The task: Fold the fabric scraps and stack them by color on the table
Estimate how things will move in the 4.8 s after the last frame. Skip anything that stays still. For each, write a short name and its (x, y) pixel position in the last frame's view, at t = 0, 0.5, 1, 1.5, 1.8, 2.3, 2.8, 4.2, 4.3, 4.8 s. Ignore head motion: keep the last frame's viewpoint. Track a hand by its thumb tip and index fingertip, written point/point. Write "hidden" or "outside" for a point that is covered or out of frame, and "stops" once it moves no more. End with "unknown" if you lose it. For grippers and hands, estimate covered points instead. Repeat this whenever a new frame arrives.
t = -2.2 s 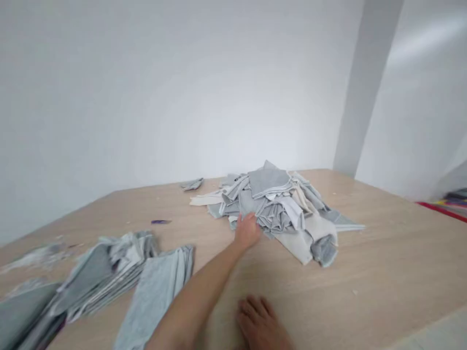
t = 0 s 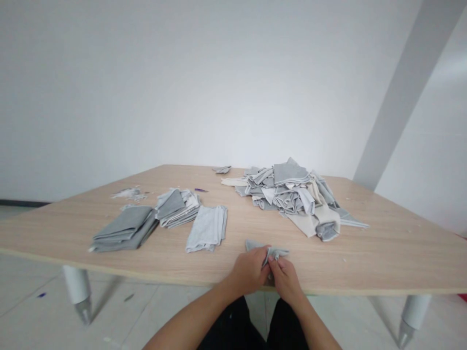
light gray fabric scrap: (269, 254) (271, 247) (267, 228) (271, 256) (271, 253) (270, 260) (269, 259) (274, 250) (275, 255) (280, 257)
left hand: (270, 263)/(273, 254) (252, 239)/(253, 249) (226, 219)/(229, 225) (237, 243)/(234, 232) (238, 239)/(239, 233) (236, 241)/(236, 244) (255, 260)/(255, 249) (257, 222)/(255, 226) (256, 221)/(254, 225) (252, 212)/(253, 213)
right hand: (269, 256)/(266, 272) (287, 252)/(284, 265) unknown

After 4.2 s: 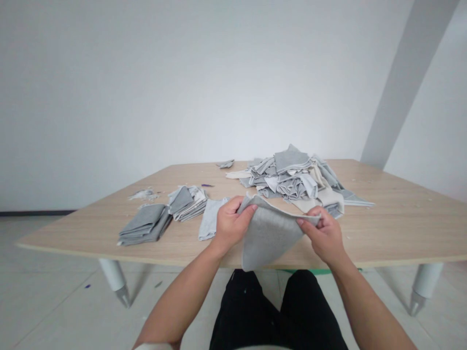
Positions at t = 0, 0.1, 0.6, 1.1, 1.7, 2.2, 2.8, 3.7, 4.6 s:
light gray fabric scrap: (271, 229) (272, 233) (276, 234) (278, 239) (258, 260) (279, 218) (280, 240) (270, 200) (264, 249)
left hand: (255, 206)/(253, 210) (253, 205)/(252, 209) (248, 197)/(250, 198) (261, 224)/(258, 223) (266, 227)/(270, 230) (246, 232)/(244, 235) (239, 236)/(230, 242) (229, 202)/(229, 203) (244, 258)/(237, 261)
right hand: (298, 221)/(308, 225) (299, 213)/(310, 217) (305, 183)/(313, 185) (304, 182)/(309, 185) (269, 232)/(264, 219) (310, 195)/(309, 204) (305, 202)/(304, 211) (305, 198)/(297, 189) (289, 244)/(288, 246)

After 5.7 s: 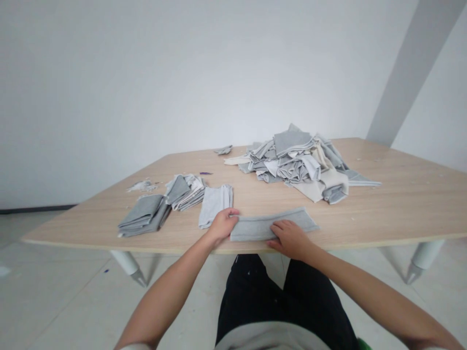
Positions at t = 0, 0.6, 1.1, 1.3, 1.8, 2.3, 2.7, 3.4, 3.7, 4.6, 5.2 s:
light gray fabric scrap: (269, 227) (267, 227) (261, 226) (261, 227) (272, 220) (276, 226) (279, 235) (275, 221) (278, 158) (284, 245) (280, 219)
left hand: (238, 218)/(240, 214) (251, 230)/(251, 224) (264, 241)/(266, 226) (267, 246)/(269, 231) (263, 230)/(264, 224) (258, 224)/(259, 217) (246, 222)/(253, 216) (263, 194)/(260, 201) (255, 159)/(252, 167) (259, 258)/(266, 256) (259, 222)/(264, 223)
right hand: (268, 242)/(270, 233) (265, 230)/(259, 226) (268, 219)/(270, 228) (270, 216)/(276, 228) (283, 198)/(291, 213) (290, 210)/(291, 210) (301, 236)/(301, 235) (287, 194)/(283, 191) (295, 160)/(298, 167) (305, 254)/(301, 253) (299, 224)/(291, 219)

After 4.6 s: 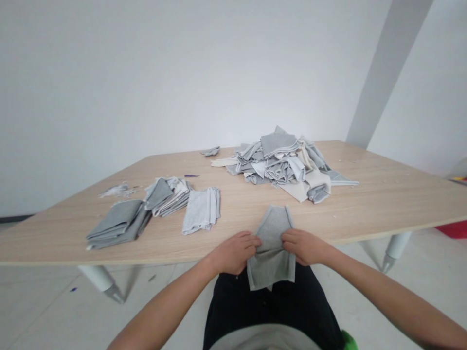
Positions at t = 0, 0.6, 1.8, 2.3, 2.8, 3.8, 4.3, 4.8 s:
light gray fabric scrap: (272, 247) (268, 220) (263, 229) (263, 233) (262, 229) (261, 214) (265, 214) (263, 208)
left hand: (247, 261)/(254, 259) (247, 225)/(252, 225) (242, 224)/(251, 222) (238, 232)/(246, 232) (241, 221)/(242, 226) (248, 211)/(243, 219) (249, 212)/(243, 216) (262, 222)/(261, 211)
right hand: (292, 254)/(288, 254) (286, 225)/(278, 221) (287, 226)/(284, 226) (289, 229)/(287, 231) (287, 217)/(288, 224) (278, 218)/(279, 220) (280, 211)/(288, 216) (267, 218)/(269, 208)

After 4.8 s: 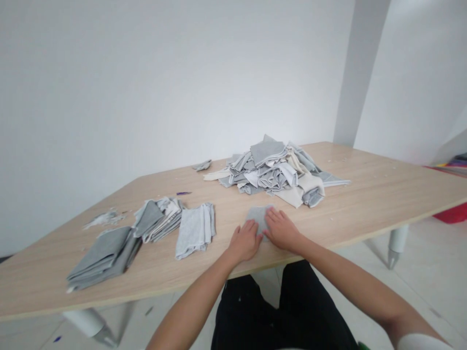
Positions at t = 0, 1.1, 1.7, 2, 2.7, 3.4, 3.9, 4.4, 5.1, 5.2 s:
light gray fabric scrap: (260, 219) (260, 229) (277, 231) (277, 231) (279, 228) (267, 229) (189, 203) (186, 226) (186, 233) (186, 233)
left hand: (261, 235)/(259, 223) (251, 228)/(249, 229) (274, 214)/(269, 212) (270, 220)/(269, 218) (277, 226)/(273, 228) (264, 241)/(265, 240) (187, 212)/(189, 212) (186, 225)/(178, 226) (244, 240)/(245, 232) (242, 240)/(242, 232)
right hand: (266, 230)/(266, 218) (274, 228)/(280, 225) (276, 214)/(283, 226) (280, 215)/(286, 234) (277, 228)/(272, 228) (264, 237)/(263, 232) (263, 239)/(267, 242) (263, 241)/(266, 246) (251, 217)/(254, 220) (258, 203)/(258, 207)

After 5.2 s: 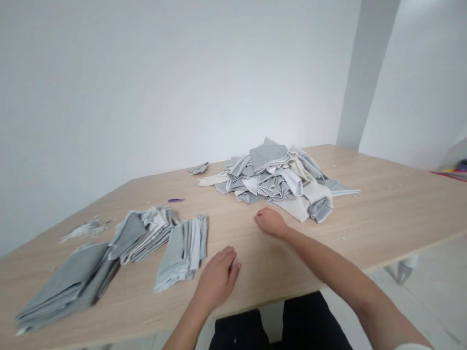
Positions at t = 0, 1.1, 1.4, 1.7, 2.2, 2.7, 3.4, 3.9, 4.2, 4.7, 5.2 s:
gray fabric scrap with white backing: (269, 156) (269, 156) (267, 155) (267, 154) (261, 144) (268, 167) (262, 254) (264, 278) (264, 305) (254, 329) (260, 327)
left hand: (238, 265)/(239, 254) (232, 269)/(234, 256) (232, 268)/(234, 256) (231, 269)/(234, 255) (231, 269)/(235, 255) (222, 244)/(222, 231) (213, 272)/(212, 253) (227, 289)/(229, 262) (230, 278)/(231, 264) (234, 280)/(229, 295) (220, 289)/(223, 298)
right hand: (257, 217)/(258, 221) (259, 164)/(261, 165) (258, 170)/(258, 164) (256, 166)/(257, 167) (262, 134)/(264, 137) (258, 119)/(260, 134) (249, 213)/(235, 224) (247, 240)/(228, 248) (244, 266)/(225, 281) (237, 285)/(255, 290) (242, 263)/(255, 277)

